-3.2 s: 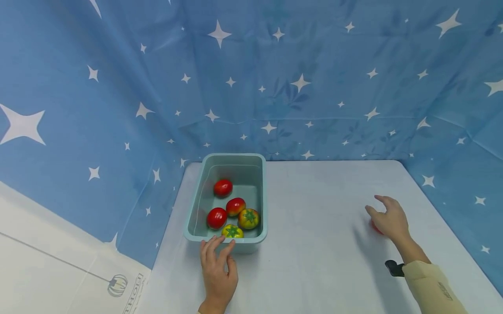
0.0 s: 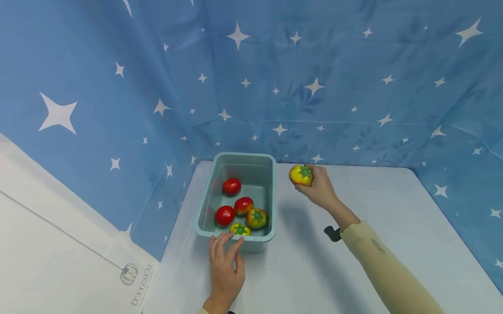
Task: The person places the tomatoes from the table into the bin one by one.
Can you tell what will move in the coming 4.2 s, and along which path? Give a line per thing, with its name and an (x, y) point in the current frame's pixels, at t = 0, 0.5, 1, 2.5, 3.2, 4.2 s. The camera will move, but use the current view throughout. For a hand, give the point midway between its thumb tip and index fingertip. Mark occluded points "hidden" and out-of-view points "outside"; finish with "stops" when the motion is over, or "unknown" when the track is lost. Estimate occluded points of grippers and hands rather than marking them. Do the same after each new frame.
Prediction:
yellow-red tomato with green stem: (301, 176) (282, 169) (259, 163) (229, 194) stops
right hand: (306, 176) (286, 169) (263, 163) (238, 159) (252, 163) (297, 170)

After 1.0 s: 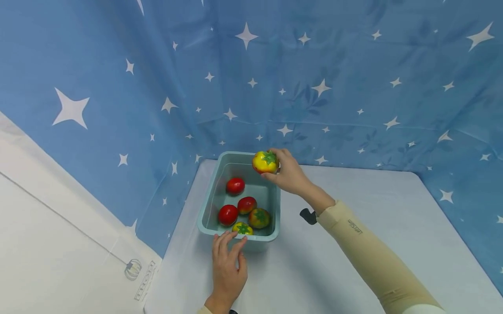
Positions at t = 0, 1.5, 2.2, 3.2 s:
yellow-red tomato with green stem: (266, 163) (235, 193) stops
right hand: (269, 163) (243, 159) (258, 163) (302, 171)

